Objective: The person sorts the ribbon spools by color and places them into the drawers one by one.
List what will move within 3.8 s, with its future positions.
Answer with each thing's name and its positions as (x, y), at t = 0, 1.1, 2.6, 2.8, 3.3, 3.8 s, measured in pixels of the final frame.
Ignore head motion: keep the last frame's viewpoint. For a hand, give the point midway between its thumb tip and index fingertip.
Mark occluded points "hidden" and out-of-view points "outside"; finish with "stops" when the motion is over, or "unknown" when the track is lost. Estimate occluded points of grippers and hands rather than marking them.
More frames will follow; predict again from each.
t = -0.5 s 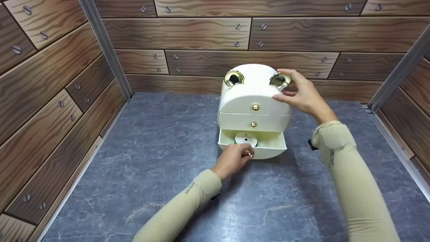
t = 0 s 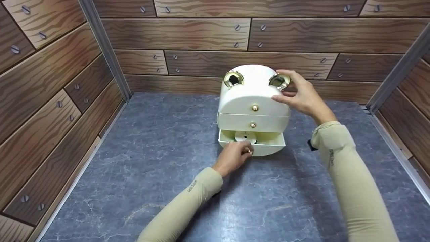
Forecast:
cream curved bottom drawer with gold knob: (253, 147) (253, 144) (252, 140) stops
left hand: (257, 155) (257, 152) (257, 147) (257, 146) stops

